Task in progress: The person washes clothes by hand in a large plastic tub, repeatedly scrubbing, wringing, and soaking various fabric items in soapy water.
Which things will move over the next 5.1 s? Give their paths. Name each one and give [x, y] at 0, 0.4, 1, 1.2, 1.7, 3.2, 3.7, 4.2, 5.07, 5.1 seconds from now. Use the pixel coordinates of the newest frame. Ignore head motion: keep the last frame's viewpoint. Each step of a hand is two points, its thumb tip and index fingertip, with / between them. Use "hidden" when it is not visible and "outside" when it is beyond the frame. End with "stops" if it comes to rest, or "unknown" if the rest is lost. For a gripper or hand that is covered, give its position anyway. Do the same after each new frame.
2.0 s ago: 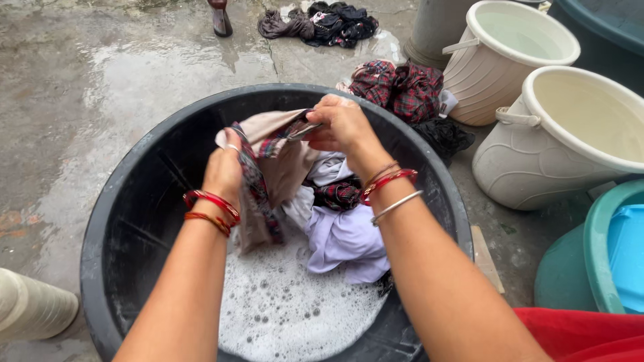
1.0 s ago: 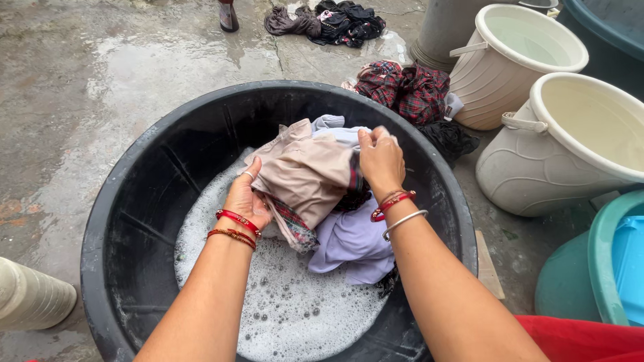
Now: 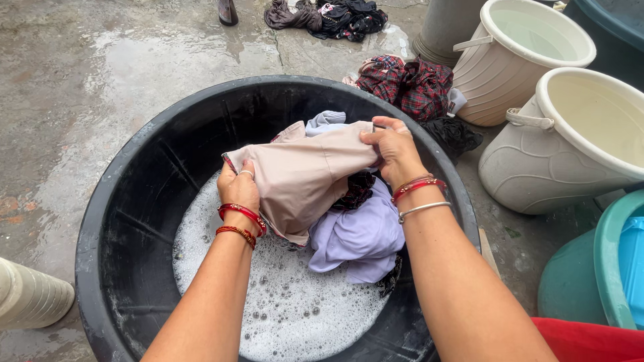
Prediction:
beige shirt with plaid trim: [300, 179] [300, 180] [298, 181] [300, 174] [249, 144] [284, 163] [291, 179] [287, 181] [294, 205] [288, 227]
left hand: [249, 161]/[251, 153] [247, 168]/[249, 170] [266, 153]/[262, 155] [253, 141]/[263, 147] [278, 141]/[289, 159] [270, 120]/[280, 119] [288, 122]/[305, 116] [276, 118]/[285, 115] [287, 127]/[290, 138] [280, 125]/[284, 136]
right hand: [363, 135]/[374, 120] [367, 134]/[376, 121] [348, 142]/[344, 139] [328, 119]/[325, 124] [270, 140]/[274, 144] [281, 91]/[282, 96] [286, 98]/[285, 102] [287, 99]/[289, 113] [284, 127]/[289, 125] [272, 134]/[278, 131]

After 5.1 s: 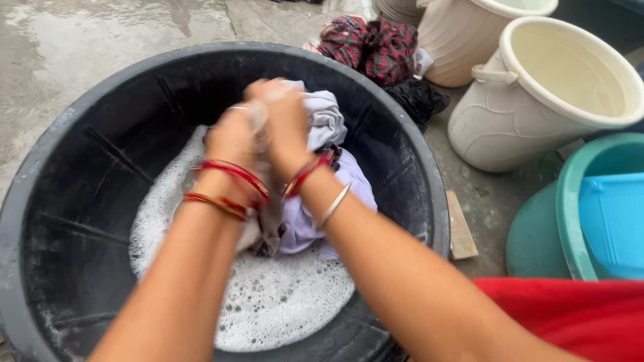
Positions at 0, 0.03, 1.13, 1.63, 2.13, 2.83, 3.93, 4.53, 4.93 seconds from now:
beige shirt with plaid trim: [264, 191] [259, 216] [262, 197] [262, 175] [265, 169] [270, 153] [292, 147] [273, 135] [248, 165]
left hand: [247, 106]/[252, 118] [239, 104]/[245, 117] [249, 112]/[265, 120] [251, 100]/[262, 105] [251, 106]/[266, 110] [205, 99]/[206, 111] [264, 136]/[243, 94] [196, 78]/[186, 88] [174, 58]/[182, 56]
right hand: [240, 105]/[246, 103] [225, 115]/[233, 111] [249, 86]/[254, 93] [243, 78]/[251, 98] [259, 73]/[261, 93] [343, 46]/[353, 79] [285, 82]/[277, 81] [337, 44]/[335, 46] [218, 142]/[232, 131]

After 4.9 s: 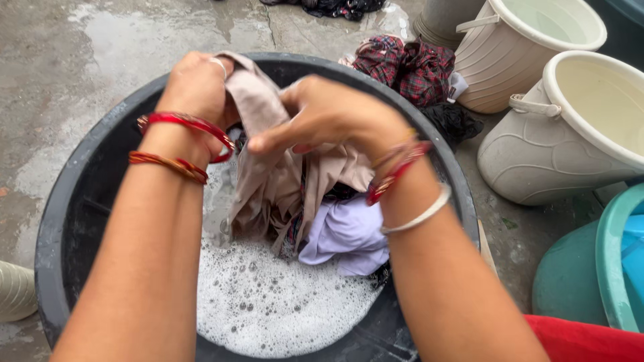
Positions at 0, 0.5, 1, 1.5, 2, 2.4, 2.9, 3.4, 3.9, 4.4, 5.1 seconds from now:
beige shirt with plaid trim: [282, 166] [311, 139] [306, 150] [287, 122] [295, 144] [283, 141] [286, 175] [311, 174] [281, 192] [273, 206] [302, 182]
left hand: [227, 58]/[233, 57] [273, 149]/[270, 146] [244, 127]/[243, 139] outside [199, 70]/[203, 87] [226, 8]/[235, 16] [221, 112]/[248, 121] [229, 123]/[252, 132] [241, 111]/[258, 119] [264, 112]/[279, 118] [247, 91]/[264, 99]
right hand: [260, 141]/[272, 132] [340, 88]/[330, 83] [350, 89]/[334, 90] [357, 93]/[360, 96] [370, 101]/[376, 97] [304, 149]/[294, 115] [276, 99]/[278, 110] [241, 129]/[242, 139] [250, 115]/[251, 116] [257, 86]/[258, 91] [254, 88]/[257, 99]

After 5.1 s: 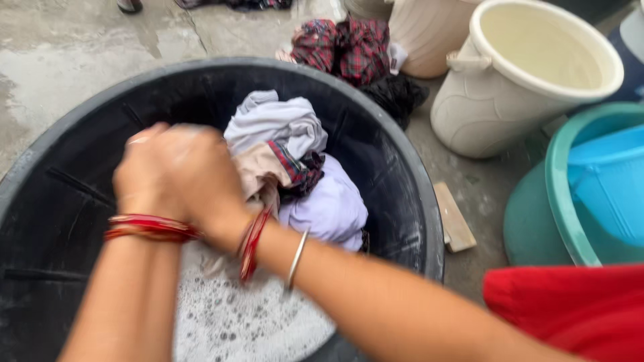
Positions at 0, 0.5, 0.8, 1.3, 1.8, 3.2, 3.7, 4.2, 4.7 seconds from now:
beige shirt with plaid trim: [252, 191] [254, 190] [244, 203] [238, 203] [235, 204] [236, 206] [234, 225] [242, 179] [248, 198]
left hand: [162, 110]/[185, 114] [159, 130]/[177, 132] [209, 124]/[227, 133] [195, 109]/[217, 116] [183, 108]/[208, 127] [185, 97]/[208, 121] [175, 111]/[202, 128] [153, 117]/[196, 132] [186, 169]/[184, 174]
right hand: [171, 105]/[180, 115] [165, 142]/[178, 158] [212, 87]/[224, 111] [198, 73]/[208, 104] [198, 81]/[206, 111] [205, 96]/[216, 125] [189, 104]/[197, 134] [261, 87]/[258, 111] [233, 169]/[259, 121]

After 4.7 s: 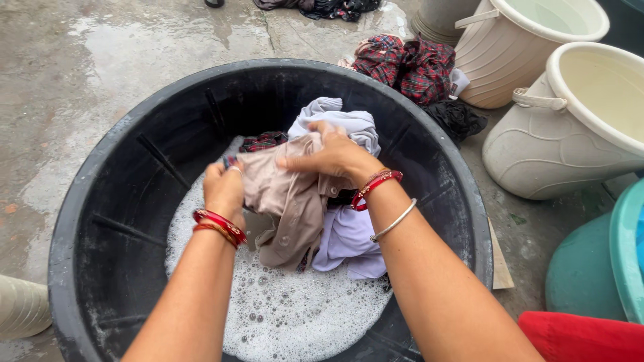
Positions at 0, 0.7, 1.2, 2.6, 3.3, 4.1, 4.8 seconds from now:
beige shirt with plaid trim: [290, 196] [291, 161] [264, 131] [206, 165] [270, 151] [194, 168] [240, 135]
left hand: [237, 158]/[234, 163] [309, 190]/[295, 136] [199, 94]/[232, 93] [141, 133]/[194, 98] [222, 109]/[259, 127] [210, 119]/[232, 101] [245, 136]/[237, 137]
right hand: [284, 166]/[313, 124] [303, 97]/[291, 104] [303, 64]/[296, 101] [170, 207]/[160, 126] [284, 73]/[278, 104] [162, 201]/[149, 151] [246, 81]/[236, 98]

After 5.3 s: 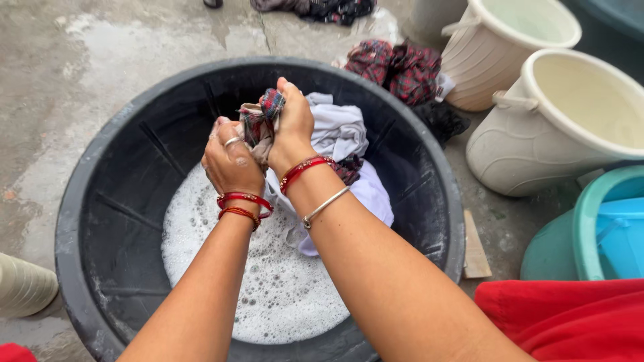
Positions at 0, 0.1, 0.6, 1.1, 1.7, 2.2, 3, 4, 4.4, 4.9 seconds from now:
beige shirt with plaid trim: [260, 126] [264, 128] [262, 91] [231, 121] [269, 72] [247, 96] [218, 159] [206, 129] [212, 145] [241, 134]
left hand: [221, 119]/[241, 129] [228, 111]/[228, 125] [275, 30]/[304, 77] [249, 98]/[260, 105] [236, 53]/[248, 83] [228, 78]/[199, 77] [174, 161]/[172, 112] [116, 124]/[168, 88] [111, 131]/[166, 94] [163, 129]/[184, 111]
right hand: [283, 80]/[272, 97] [289, 85]/[280, 97] [268, 45]/[282, 32] [186, 109]/[184, 86] [326, 3]/[285, 46] [309, 49]/[277, 62] [308, 136]/[291, 108] [331, 121]/[322, 128] [296, 93]/[278, 121] [349, 61]/[345, 77]

